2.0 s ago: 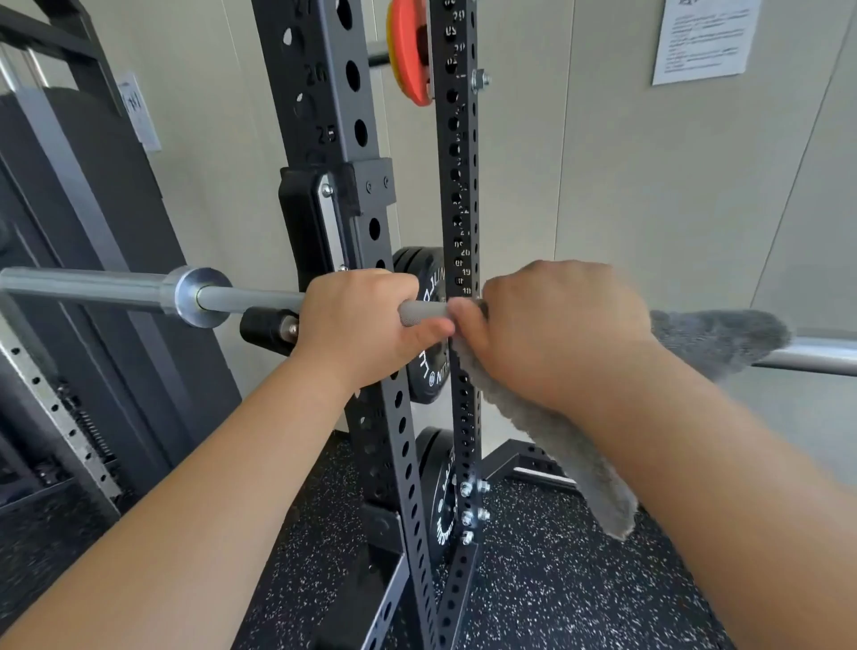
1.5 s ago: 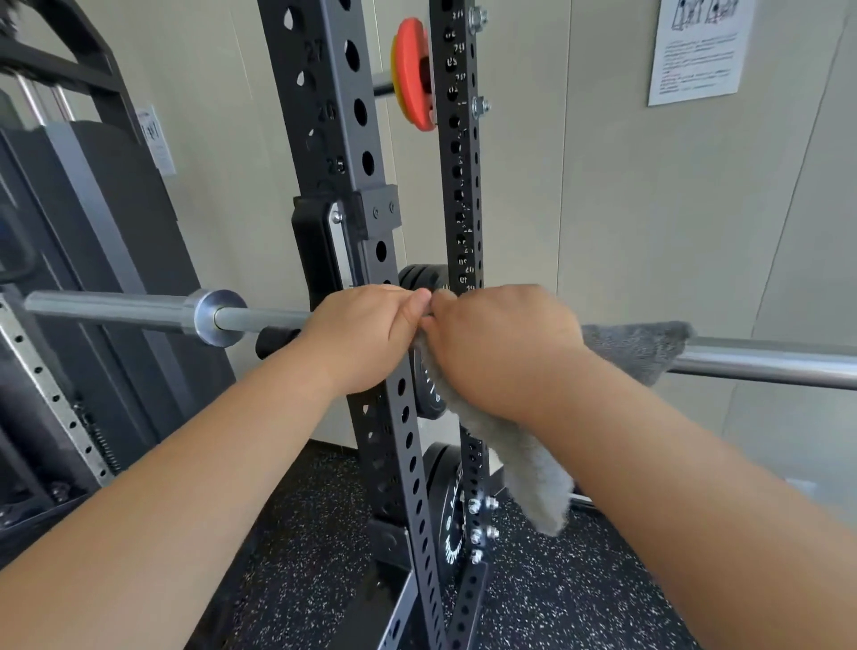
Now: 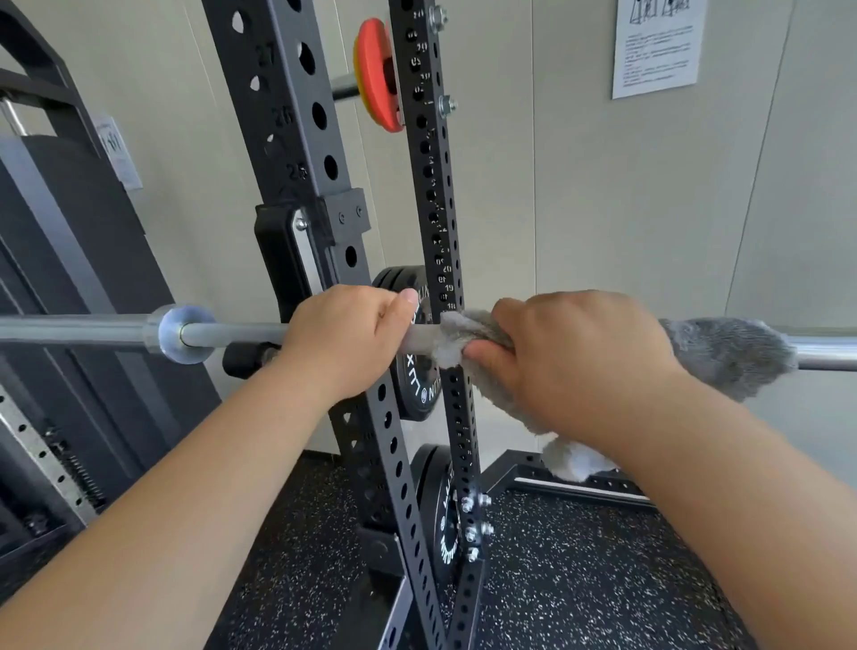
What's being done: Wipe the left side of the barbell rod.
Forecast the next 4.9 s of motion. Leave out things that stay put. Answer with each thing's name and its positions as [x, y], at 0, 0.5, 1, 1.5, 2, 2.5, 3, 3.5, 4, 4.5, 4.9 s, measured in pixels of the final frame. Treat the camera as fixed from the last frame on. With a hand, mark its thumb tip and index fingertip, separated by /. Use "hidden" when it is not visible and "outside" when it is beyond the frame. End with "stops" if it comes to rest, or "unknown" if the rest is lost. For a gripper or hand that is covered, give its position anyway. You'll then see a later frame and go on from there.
gray cleaning cloth: [629, 369] [666, 383] [678, 383] [672, 383] [699, 387] [726, 381] [703, 375] [682, 373] [665, 376] [704, 370] [673, 374]
silver barbell: [737, 351] [730, 345] [740, 346] [752, 346] [755, 347] [770, 345] [762, 344] [763, 346] [765, 350] [771, 348] [774, 350]
left hand: [408, 286]/[380, 337] [387, 301]/[379, 341] [430, 292]/[391, 342] [419, 306]/[394, 348] [434, 307]/[421, 343] [456, 302]/[423, 341] [468, 284]/[433, 336] [454, 286]/[429, 334] [440, 308]/[437, 337] [441, 307]/[440, 336] [465, 294]/[424, 345]
right hand: [465, 331]/[514, 333] [538, 312]/[578, 344] [544, 343]/[546, 325] [533, 351]/[527, 322] [577, 349]/[602, 336] [565, 301]/[605, 345] [536, 354]/[527, 314] [518, 327]/[546, 343] [526, 380]/[520, 333] [544, 368]/[585, 342] [528, 366]/[562, 342]

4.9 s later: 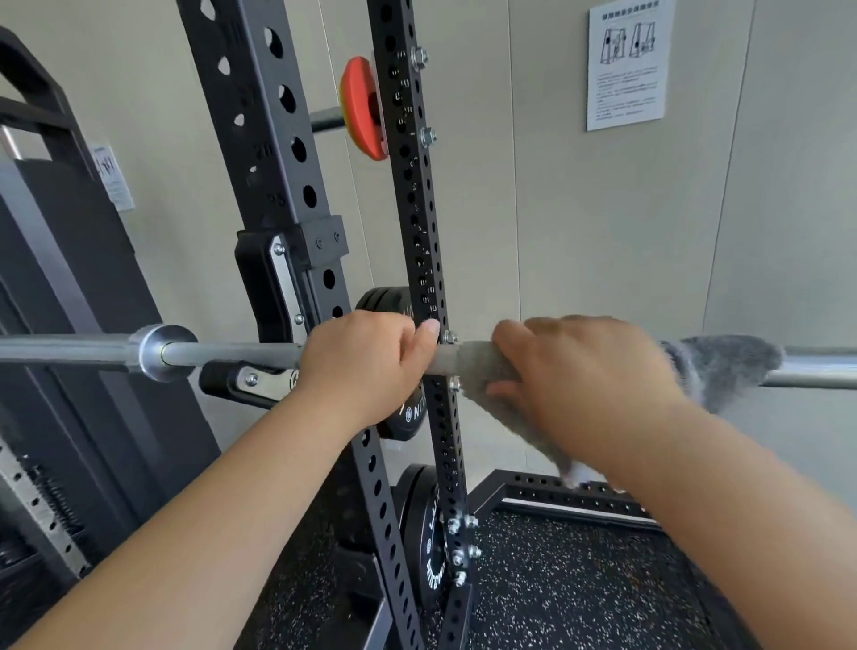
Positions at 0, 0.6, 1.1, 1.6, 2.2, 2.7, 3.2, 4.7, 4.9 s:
gray cleaning cloth: [616, 389] [569, 389] [542, 389] [496, 385] [504, 396] [583, 393] [670, 404] [667, 391] [719, 401]
silver barbell: [703, 366] [630, 362] [588, 360] [566, 360] [551, 362] [583, 363] [626, 364] [649, 359] [683, 362]
left hand: [428, 315]/[392, 363] [369, 326]/[366, 361] [361, 300]/[340, 348] [340, 304]/[332, 360] [345, 310]/[334, 363] [358, 309]/[341, 364] [424, 313]/[404, 367] [466, 316]/[450, 361] [460, 322]/[451, 362]
right hand: [488, 382]/[517, 360] [431, 361]/[465, 349] [432, 353]/[450, 350] [361, 365]/[388, 342] [406, 380]/[456, 352] [464, 377]/[525, 366] [501, 379]/[564, 371] [533, 381]/[597, 361] [565, 377]/[586, 372]

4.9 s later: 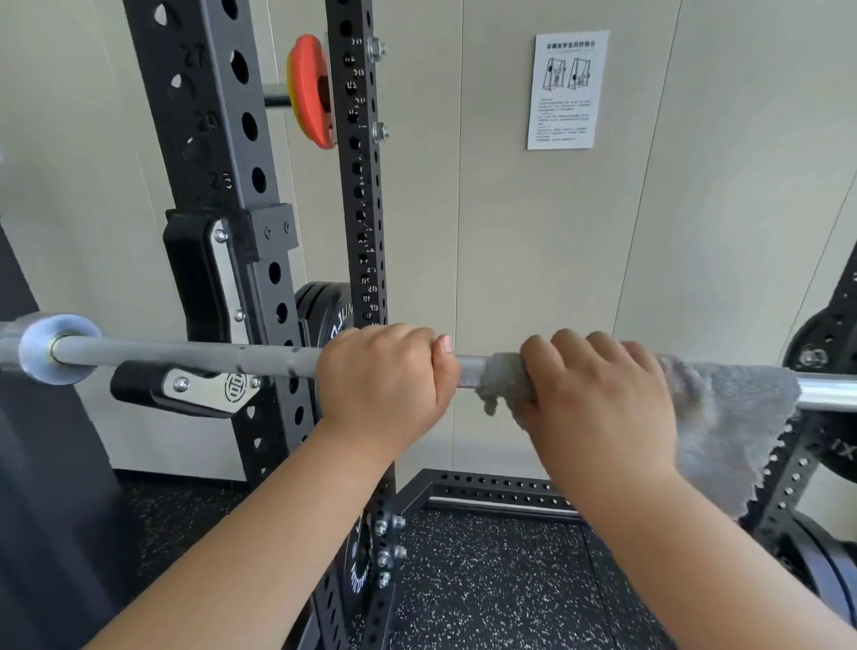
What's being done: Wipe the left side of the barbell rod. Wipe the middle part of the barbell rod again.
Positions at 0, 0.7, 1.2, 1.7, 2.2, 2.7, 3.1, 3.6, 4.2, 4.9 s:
gray cleaning cloth: [663, 415] [702, 420] outside outside outside outside outside outside outside outside
silver barbell: [636, 381] [740, 388] [712, 387] outside outside outside outside outside outside outside
left hand: [430, 333]/[415, 373] [530, 322]/[485, 379] outside/[763, 390] outside outside outside outside outside outside outside
right hand: [525, 390]/[548, 387] [623, 404]/[614, 360] outside outside outside outside outside outside outside outside

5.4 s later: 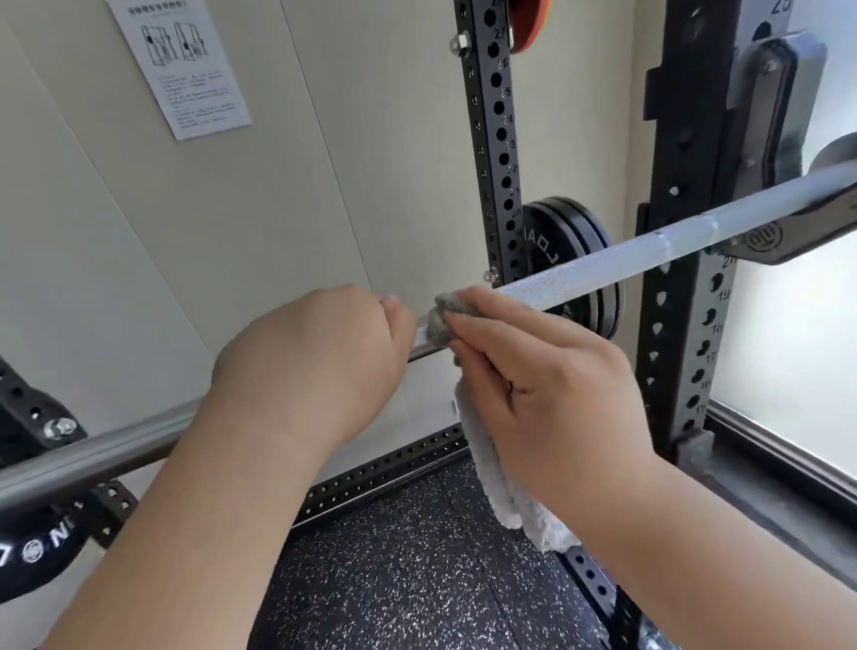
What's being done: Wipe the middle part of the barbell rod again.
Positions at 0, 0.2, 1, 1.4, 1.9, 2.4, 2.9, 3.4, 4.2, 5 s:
gray cleaning cloth: [485, 422] [522, 428] [498, 425] [464, 374] [524, 399] [444, 321] [512, 418] [511, 291] [540, 276] [510, 301]
silver barbell: [188, 426] [209, 416] [170, 431] [185, 426] [205, 417] [202, 425] [206, 417] [220, 413] [260, 393] [265, 397]
left hand: [386, 281]/[357, 354] [379, 298]/[355, 367] [409, 295]/[362, 351] [405, 278]/[357, 358] [379, 310]/[365, 366] [408, 289]/[388, 367] [391, 312]/[374, 369] [395, 301]/[378, 359] [463, 263]/[428, 324] [471, 295]/[448, 338]
right hand: [467, 331]/[451, 317] [523, 285]/[506, 274] [464, 317]/[450, 310] [479, 358]/[445, 321] [508, 297]/[489, 275] [467, 327]/[441, 316] [488, 302]/[463, 292] [533, 289]/[507, 276] [561, 300]/[535, 270] [530, 346]/[505, 292]

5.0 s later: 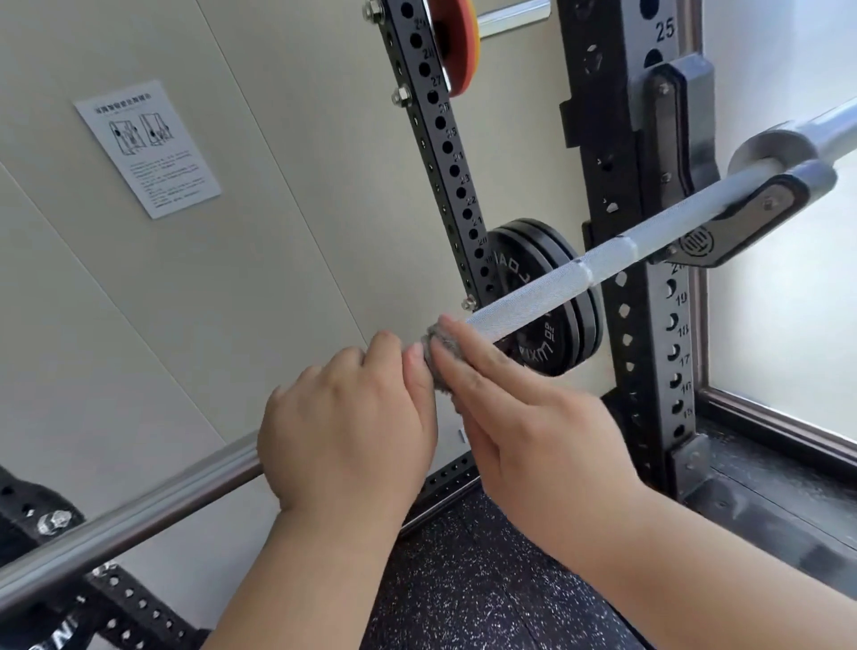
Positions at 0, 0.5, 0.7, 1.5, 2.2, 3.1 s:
gray cleaning cloth: [439, 351] [545, 409] [458, 342] [477, 336] [505, 321] [609, 369]
silver barbell: [194, 489] [208, 475] [202, 480] [218, 472] [244, 457] [267, 439]
left hand: [399, 351]/[388, 394] [392, 310]/[373, 380] [391, 314]/[378, 380] [412, 319]/[397, 380] [439, 316]/[425, 370] [495, 335]/[442, 356]
right hand: [466, 392]/[432, 344] [526, 313]/[504, 282] [487, 365]/[462, 322] [511, 360]/[480, 318] [538, 347]/[505, 305] [618, 286]/[595, 235]

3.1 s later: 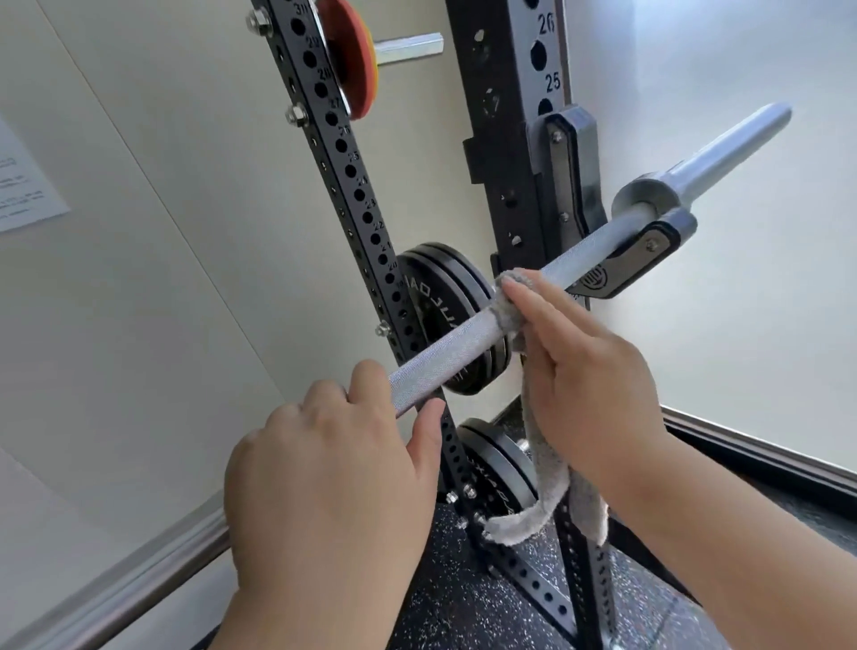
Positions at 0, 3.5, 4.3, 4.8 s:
gray cleaning cloth: [536, 415] [743, 230] [671, 270] [690, 271]
silver barbell: [120, 590] hidden hidden [456, 358]
right hand: [537, 329]/[512, 279] [653, 160]/[644, 179] [664, 223]/[645, 203] [675, 202]/[651, 187]

